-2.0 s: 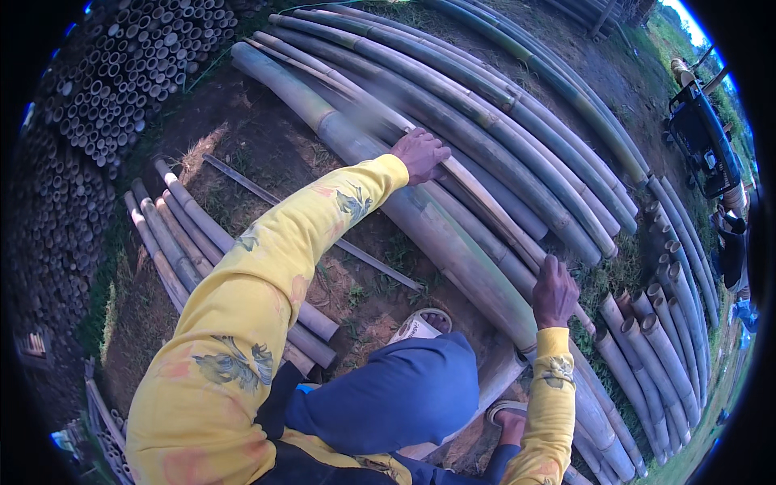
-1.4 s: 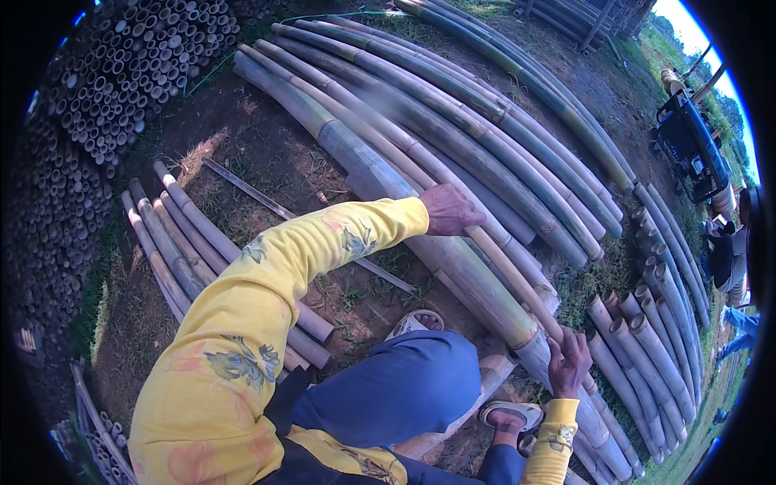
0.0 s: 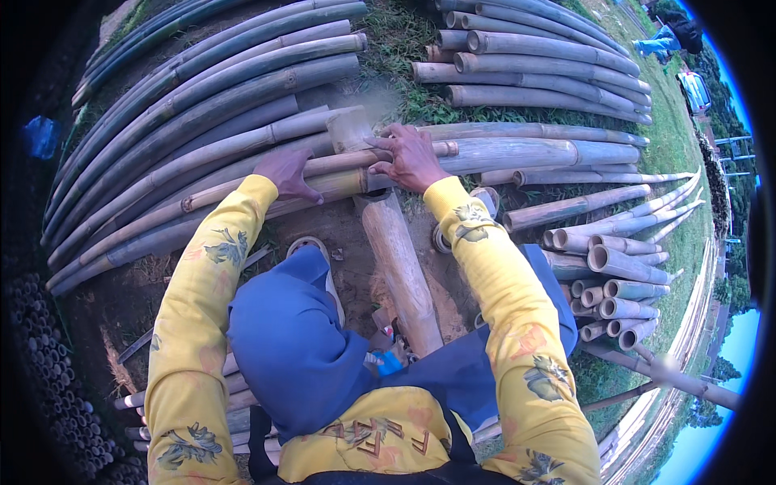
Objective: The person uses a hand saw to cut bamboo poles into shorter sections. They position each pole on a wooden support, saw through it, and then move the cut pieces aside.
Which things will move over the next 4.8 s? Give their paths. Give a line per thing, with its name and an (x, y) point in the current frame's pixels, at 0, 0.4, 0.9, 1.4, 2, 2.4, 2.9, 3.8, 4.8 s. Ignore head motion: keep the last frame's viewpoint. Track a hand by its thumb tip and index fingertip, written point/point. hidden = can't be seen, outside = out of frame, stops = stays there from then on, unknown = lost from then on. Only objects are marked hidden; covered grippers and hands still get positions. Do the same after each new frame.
thin bamboo measuring stick: (249, 184) (311, 162) (320, 166) (314, 164) (309, 162) (305, 170) (304, 169) (293, 161) (306, 176)
hand saw with a dark handle: hidden hidden (493, 363) (513, 398) (541, 450) (564, 282) (462, 188) (459, 185) (481, 243)
left hand: (318, 202)/(307, 155) (294, 198)/(289, 144) (296, 194)/(297, 154) (297, 195)/(292, 145) (298, 188)/(293, 138) (300, 198)/(296, 149) (297, 201)/(296, 156) (265, 193)/(264, 151) (300, 210)/(300, 166)
right hand: (373, 167)/(370, 141) (603, 322)/(613, 311) (427, 405)/(439, 398) (448, 387)/(455, 383) outside (562, 375)/(565, 370) (476, 252)/(483, 242) (469, 268)/(476, 267) (500, 313)/(503, 295)

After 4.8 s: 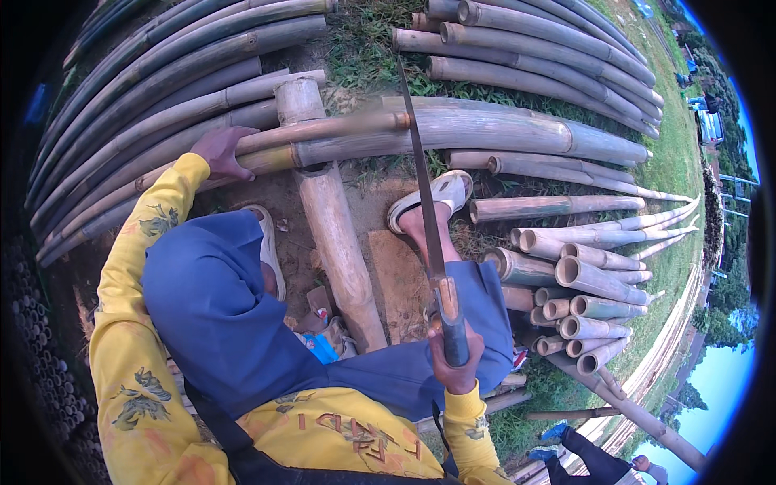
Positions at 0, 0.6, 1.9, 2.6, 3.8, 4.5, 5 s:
thin bamboo measuring stick: (246, 144) (184, 219) (259, 245) stops
thick bamboo pole with a yellow-green band: (269, 160) (269, 160) (229, 169) (232, 165) stops
hand saw with a dark handle: (433, 236) (432, 132) (365, 137) (391, 229) (376, 148) (369, 133) (376, 139)
left hand: (247, 177)/(256, 130) (249, 211)/(237, 193) (225, 190)/(225, 146) (229, 187)/(226, 146) stops
right hand: (435, 321)/(441, 302) (437, 199)/(445, 208) (365, 214)/(373, 212) (385, 329)/(389, 313) (371, 242)/(379, 239) (355, 213)/(371, 215) (371, 227)/(379, 236)

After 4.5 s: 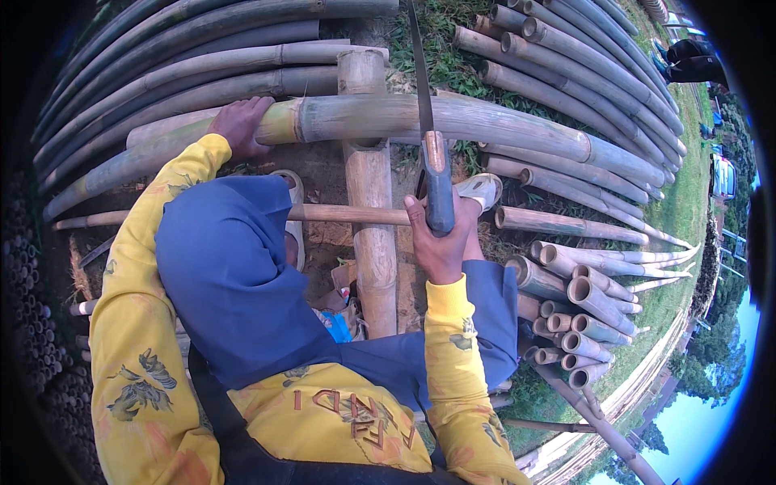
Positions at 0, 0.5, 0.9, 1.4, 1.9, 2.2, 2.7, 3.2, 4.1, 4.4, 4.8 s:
hand saw with a dark handle: (427, 121) (431, 128) (431, 198) (428, 192) (430, 174) (431, 231) (430, 227) (430, 234) (428, 220) (425, 136) (422, 201)
right hand: (410, 198)/(424, 203) (422, 214)/(428, 224) (421, 295)/(424, 286) (419, 289)/(423, 285) (423, 260)/(428, 255) (421, 329)/(428, 319) (425, 334)/(430, 325) (423, 324)/(430, 309) (422, 329)/(429, 319) (417, 220)/(423, 222) (421, 301)/(425, 295)

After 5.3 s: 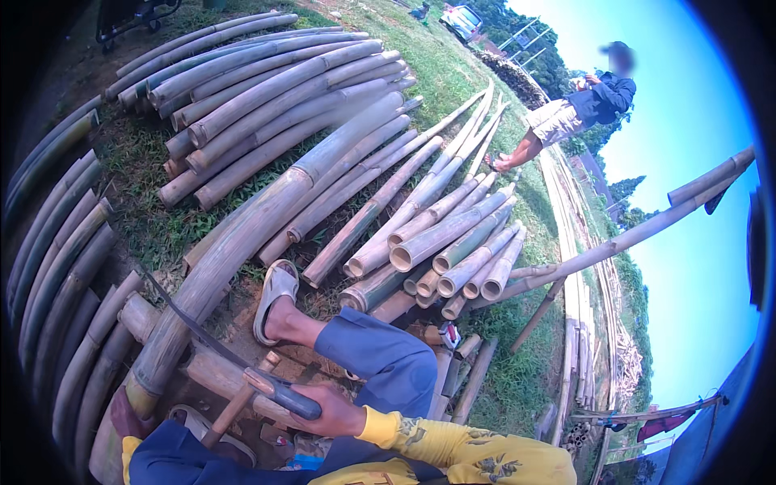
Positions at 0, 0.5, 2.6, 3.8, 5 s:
hand saw with a dark handle: (224, 352) (230, 352) (219, 333) (279, 376) (208, 340)
left hand: (153, 401)/(126, 368) (148, 400)/(122, 367) (146, 405)/(118, 372) (144, 409)/(117, 376) (143, 413)/(114, 380)
right hand: (292, 417)/(287, 400) (301, 424)/(296, 404) (280, 384)/(281, 381) (341, 430)/(339, 423) (266, 398)/(266, 388)

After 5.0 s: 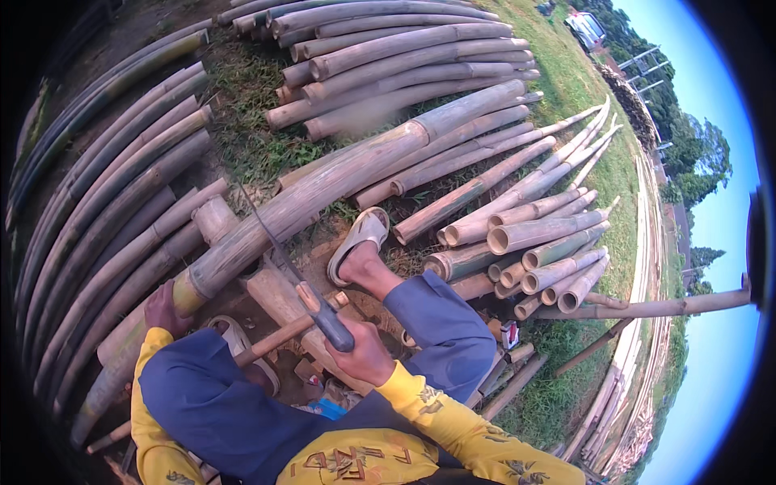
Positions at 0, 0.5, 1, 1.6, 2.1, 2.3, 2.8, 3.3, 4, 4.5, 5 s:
hand saw with a dark handle: (289, 264) (285, 242) (285, 239) (282, 236) (286, 239) (324, 298) (307, 274) (295, 259) (339, 318) (321, 294) (306, 268)
right hand: (327, 337)/(330, 328) (321, 307)/(324, 303) (323, 303)/(327, 300) (316, 298)/(322, 294) (322, 302)/(327, 299) (371, 369)/(367, 357) (344, 332)/(344, 325) (332, 321)/(333, 313) (382, 377)/(375, 363) (364, 360)/(360, 346) (343, 332)/(343, 325)

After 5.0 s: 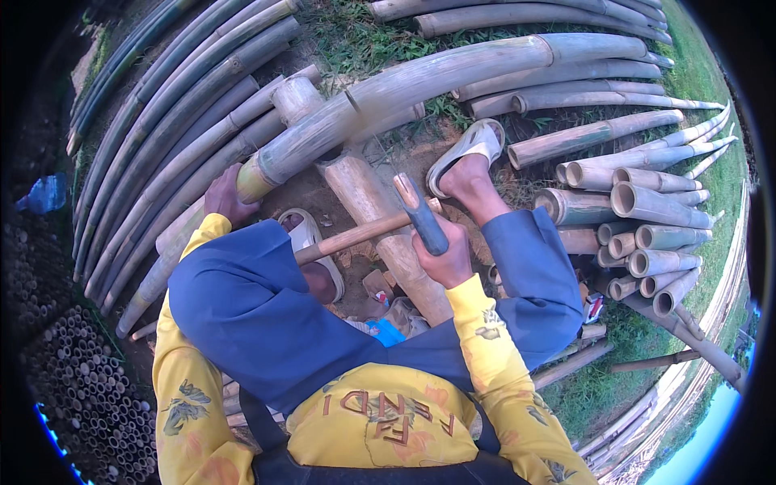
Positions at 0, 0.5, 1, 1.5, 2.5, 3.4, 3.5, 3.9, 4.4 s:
thick bamboo pole with a yellow-green band: (252, 179) (251, 184) (251, 184) (252, 178) (232, 206) (187, 156) (182, 161) (157, 168) (184, 151)
hand saw with a dark handle: (390, 164) (387, 168) (407, 202) (415, 187) (453, 220) (458, 240) (453, 235) (611, 303) (514, 423)
left hand: (256, 202)/(241, 163) (255, 204)/(240, 166) (255, 204)/(240, 167) (256, 205)/(241, 166) (234, 235)/(229, 188) (194, 182)/(180, 142) (191, 186)/(174, 144) (167, 190)/(144, 145) (191, 176)/(175, 140)
right hand: (422, 245)/(424, 237) (420, 245)/(422, 239) (439, 282)/(441, 273) (450, 278)/(453, 273) (499, 332)/(506, 328) (497, 365)/(505, 363) (491, 367)/(499, 360) (572, 406)/(587, 394) (485, 459)/(493, 459)

